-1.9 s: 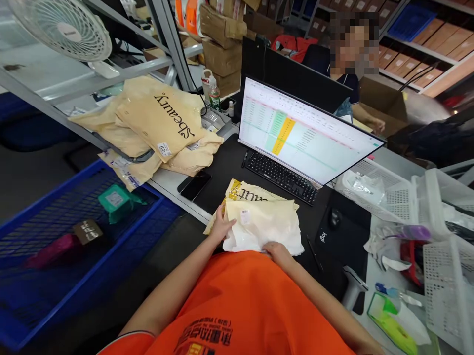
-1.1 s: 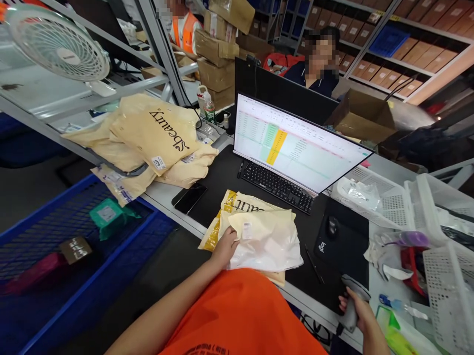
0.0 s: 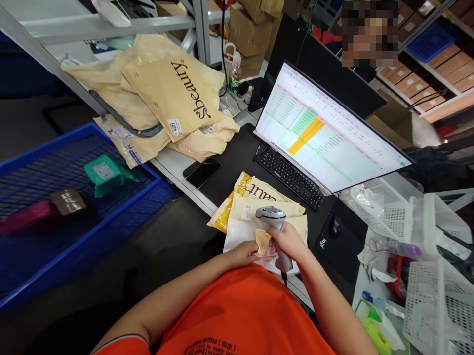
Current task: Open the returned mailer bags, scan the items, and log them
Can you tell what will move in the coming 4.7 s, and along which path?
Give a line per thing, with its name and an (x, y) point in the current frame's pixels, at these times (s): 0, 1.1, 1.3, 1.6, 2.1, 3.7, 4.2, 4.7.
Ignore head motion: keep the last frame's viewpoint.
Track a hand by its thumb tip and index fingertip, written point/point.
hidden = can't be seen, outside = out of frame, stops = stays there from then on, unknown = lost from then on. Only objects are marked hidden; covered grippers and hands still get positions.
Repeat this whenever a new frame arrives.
cream and white product pouches: (252, 233) (271, 240) (274, 242) (271, 237) (279, 239) outside hidden hidden
yellow Sbeauty mailer bag: (252, 195) (252, 195) (252, 195) (252, 195) (252, 195) hidden hidden (207, 221)
gray handheld barcode scanner: (276, 227) (341, 275) (349, 281) (348, 286) stops
left hand: (257, 260)/(255, 260) (253, 228)/(245, 227) (259, 233)/(251, 226) (269, 234)/(261, 224) (268, 233)/(256, 216) unknown

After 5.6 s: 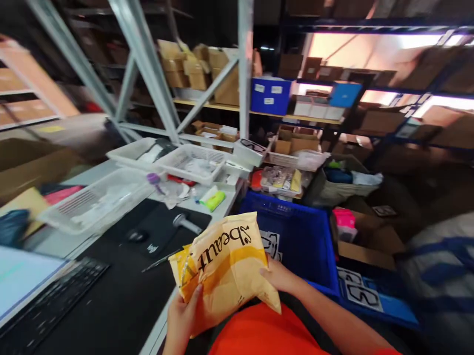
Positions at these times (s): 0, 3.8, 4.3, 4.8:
right hand: (253, 271)/(250, 254) (123, 255)/(128, 240) (118, 253)/(119, 241) (120, 251)/(120, 240)

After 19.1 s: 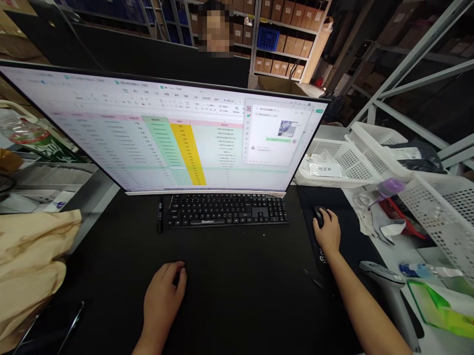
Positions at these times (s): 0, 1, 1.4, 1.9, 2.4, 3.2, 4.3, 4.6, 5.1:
black computer mouse: (319, 217) (315, 221) (314, 223) (313, 223) (312, 222) (312, 224) (317, 219) stops
left hand: (185, 268)/(185, 265) (172, 276)/(179, 272) (170, 278)/(179, 272) (169, 278)/(177, 275) (168, 279)/(176, 275) (169, 278)/(176, 274) (174, 273)/(180, 270) stops
right hand: (316, 219)/(320, 209) (311, 223)/(317, 214) (308, 225)/(315, 215) (306, 225)/(314, 215) (306, 225)/(313, 213) (306, 224)/(313, 212) (312, 221)/(318, 212) (313, 220)/(318, 210) (314, 218)/(319, 209)

